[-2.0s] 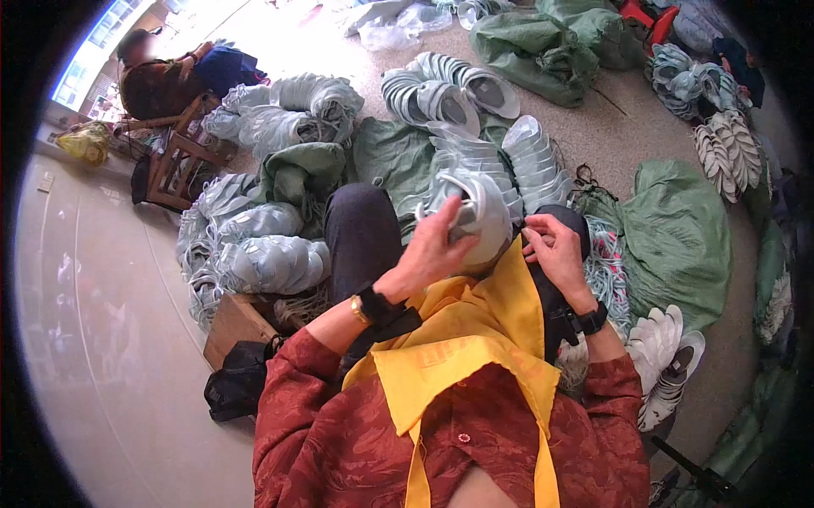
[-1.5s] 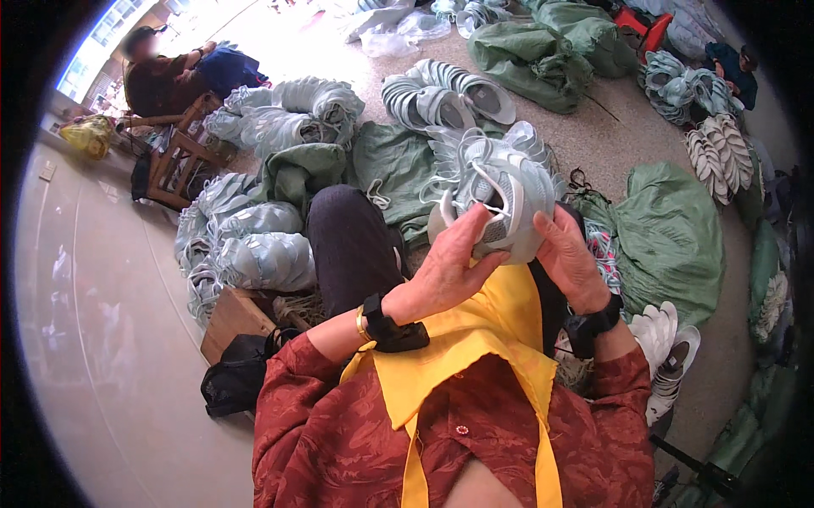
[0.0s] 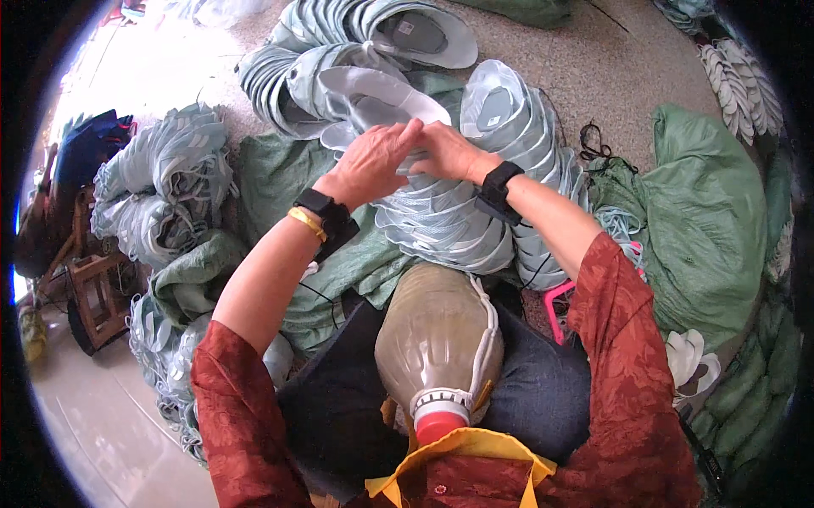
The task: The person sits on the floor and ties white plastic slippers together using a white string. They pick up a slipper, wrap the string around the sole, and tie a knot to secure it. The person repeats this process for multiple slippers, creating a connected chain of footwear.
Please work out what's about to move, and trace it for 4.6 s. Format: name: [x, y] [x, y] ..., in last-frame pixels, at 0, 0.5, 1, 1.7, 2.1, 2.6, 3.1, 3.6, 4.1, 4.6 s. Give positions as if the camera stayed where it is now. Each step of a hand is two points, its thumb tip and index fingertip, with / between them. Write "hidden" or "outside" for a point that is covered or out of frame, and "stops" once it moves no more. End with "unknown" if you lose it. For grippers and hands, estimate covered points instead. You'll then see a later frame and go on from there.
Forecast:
small bunch of pale blue shoe uppers: [382, 104] [366, 131] [352, 182] hidden hidden hidden hidden hidden hidden hidden
long stack of pale blue shoe uppers: [432, 213] [427, 196] [422, 211] [448, 220] [440, 220] [437, 213] stops
long stack of pale blue shoe uppers: [528, 159] [528, 159] [528, 159] [528, 159] [528, 159] [536, 164] [532, 166] [552, 173] [563, 126] [477, 135]
left hand: [405, 175]/[418, 133] [417, 186]/[410, 158] [419, 213]/[421, 189] [404, 188]/[405, 195] [376, 165]/[348, 160] [518, 135]/[489, 102] [524, 154]/[507, 113] [549, 180]/[546, 138] [548, 138]/[542, 88] [447, 136]/[419, 107]
right hand: [413, 168]/[405, 145] [496, 270]/[507, 225] [514, 254]/[513, 212] [532, 254]/[527, 214] [559, 283]/[575, 262] [548, 266]/[595, 239] [583, 239]/[587, 231] [588, 249]/[599, 221] [616, 197]/[622, 169] [541, 153]/[538, 125]

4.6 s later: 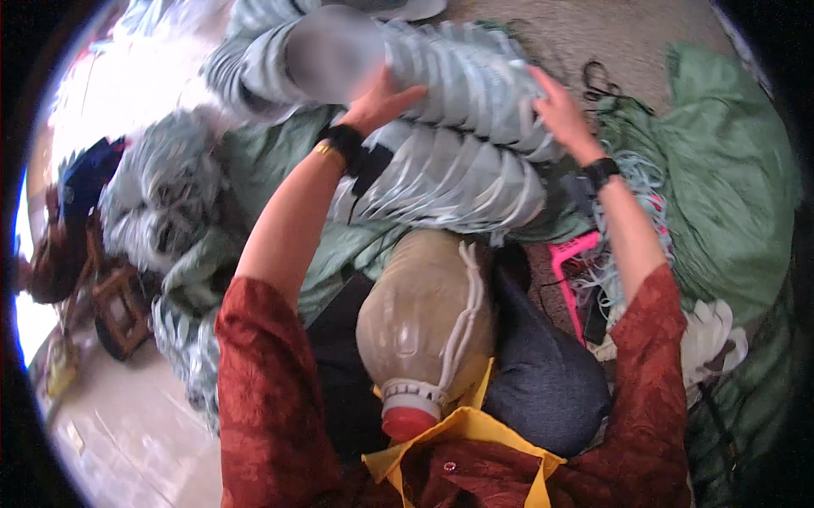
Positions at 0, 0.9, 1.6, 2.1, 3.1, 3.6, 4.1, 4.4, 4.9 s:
long stack of pale blue shoe uppers: [445, 83] [411, 82] stops
white string: hidden [286, 236] [225, 286] [224, 364] [181, 392] [239, 411] [254, 353] [258, 338] [278, 322]
left hand: [417, 89]/[385, 63] [320, 231]/[308, 239] [250, 293]/[260, 260] [213, 341]/[227, 347] [211, 355]/[218, 361] [221, 379]/[211, 355] [232, 344]/[228, 345] [222, 351]/[220, 353] [223, 341]/[218, 343]
right hand: [534, 94]/[526, 63] [580, 141]/[577, 123] [275, 241]/[257, 223] [253, 308]/[269, 298] [45, 308]/[76, 191] [233, 384]/[258, 383] [347, 285]/[367, 278] [462, 189]/[463, 188] [475, 186]/[492, 182]

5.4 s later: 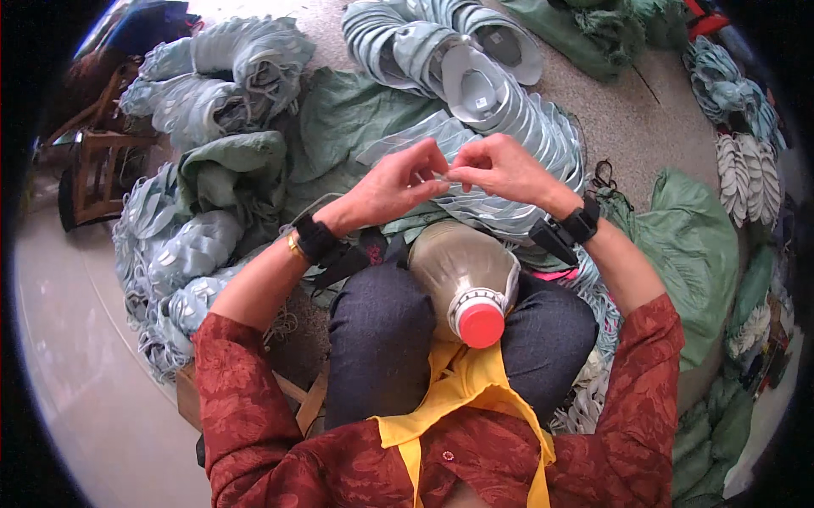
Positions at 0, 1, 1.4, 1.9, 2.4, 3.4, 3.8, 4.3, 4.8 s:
long stack of pale blue shoe uppers: [468, 184] [468, 184] [468, 184] [458, 169] [453, 168] [436, 162] stops
white string: [445, 179] [362, 174] [331, 207] [355, 153] [353, 151] [347, 154] stops
left hand: [444, 185]/[441, 170] [295, 152]/[295, 145] [371, 110]/[365, 110] [452, 172]/[431, 150] [437, 167]/[424, 149] [397, 150]/[406, 152] [417, 166]/[422, 163] [424, 171]/[426, 164] [418, 161]/[428, 161]
right hand: [452, 173]/[459, 181] [499, 159]/[500, 154] [499, 180]/[502, 174] [499, 183]/[501, 167] [482, 176]/[493, 157] [461, 161]/[455, 158] [443, 167]/[440, 149] stops

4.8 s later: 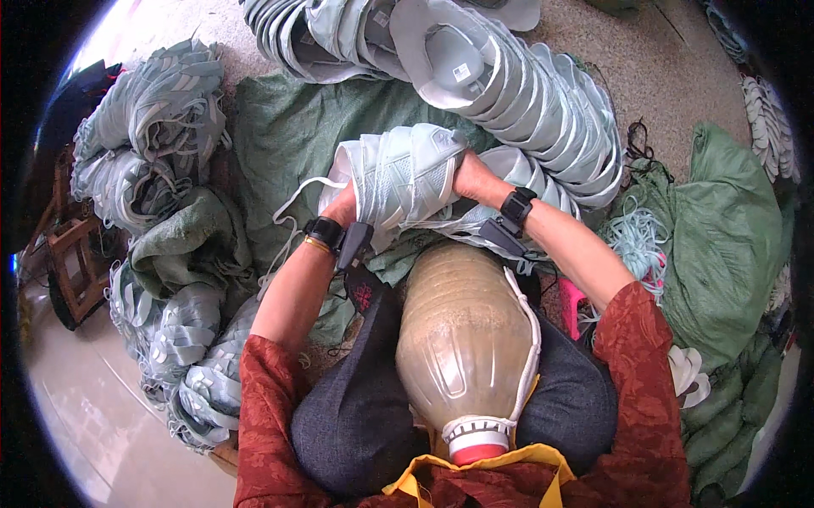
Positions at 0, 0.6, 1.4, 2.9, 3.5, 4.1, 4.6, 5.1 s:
long stack of pale blue shoe uppers: [413, 175] [418, 179] [441, 188] [476, 196] [472, 195] [469, 192] [452, 187] [427, 185]
white string: [295, 193] [290, 205] [486, 184] hidden hidden hidden hidden hidden
left hand: [389, 172]/[403, 165] [402, 175]/[382, 140] [448, 170]/[455, 142] [502, 206]/[509, 197] [506, 187]/[520, 186] [476, 200]/[481, 180] [443, 185]/[431, 158] [422, 173]/[403, 148]
right hand: [424, 175]/[420, 149] [434, 171]/[417, 154] [510, 181]/[512, 177] [543, 217]/[536, 199] [528, 223]/[526, 193] [522, 226]/[518, 192] [530, 215]/[518, 194] [492, 208]/[479, 190]

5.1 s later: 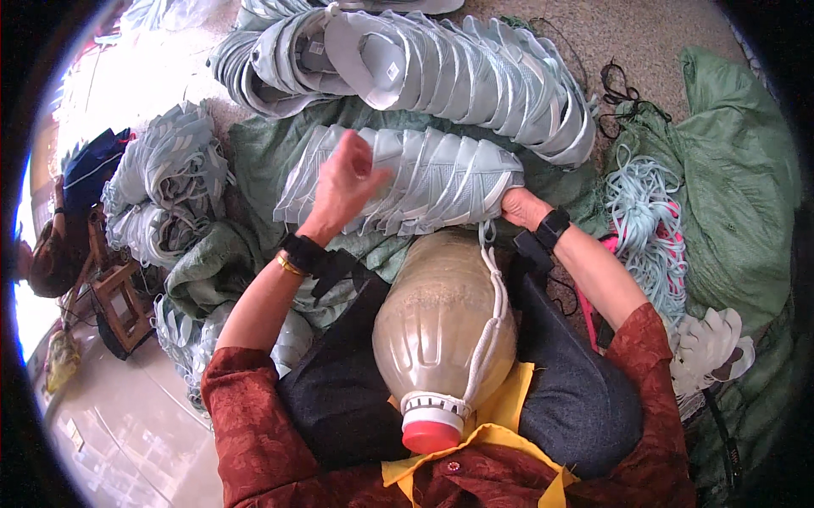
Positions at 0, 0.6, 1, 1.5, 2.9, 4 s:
long stack of pale blue shoe uppers: [407, 180] [414, 181] [420, 182] [416, 181] [446, 183] [446, 183]
long stack of pale blue shoe uppers: [468, 79] [468, 79] [468, 79] [468, 79] [478, 81] [488, 84]
white string: hidden hidden hidden [521, 200] [550, 178] [553, 178]
left hand: [383, 171]/[361, 154] [366, 161]/[368, 156] [351, 152]/[325, 135] [440, 195]/[446, 169] [482, 106]/[481, 98] [493, 108]/[499, 100]
right hand: [472, 189]/[460, 175] [484, 194]/[470, 177] [488, 180]/[480, 166] [531, 192]/[524, 195] [574, 146]/[571, 143] [567, 145]/[556, 133]

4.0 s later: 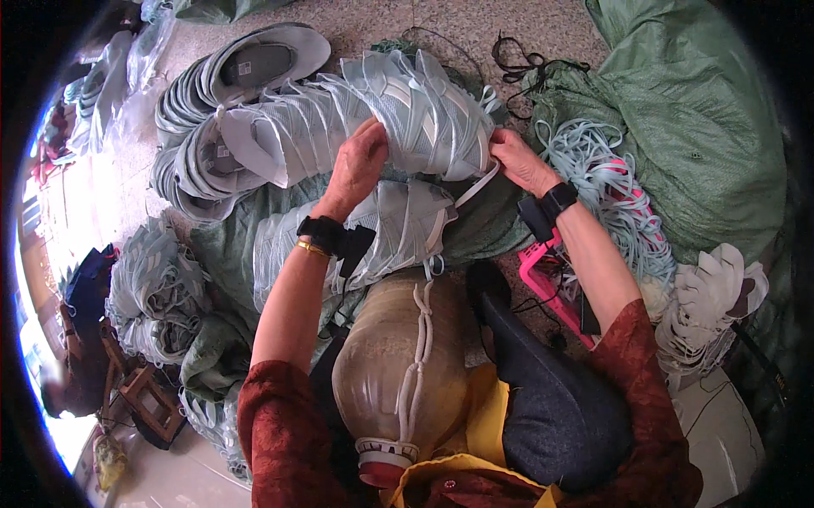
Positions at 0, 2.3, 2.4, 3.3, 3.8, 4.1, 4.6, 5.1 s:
long stack of pale blue shoe uppers: [375, 124] [377, 137] [379, 137] [378, 134] [372, 132] [342, 132] stops
white string: [478, 185] [478, 202] [478, 203] [479, 199] [478, 194] [368, 164] [371, 138] [373, 119]
left hand: [384, 147]/[389, 136] [429, 155]/[434, 134] [427, 155]/[433, 135] [425, 152]/[425, 135] [379, 153]/[371, 152] [345, 163]/[333, 165] [295, 157]/[252, 157] [346, 162]/[299, 141]
right hand: [481, 147]/[467, 139] [463, 145]/[456, 139] [461, 145]/[454, 138] [464, 152]/[454, 142] [493, 150]/[479, 148] [479, 121]/[480, 114] [383, 145]/[386, 139] [379, 124]/[387, 123]

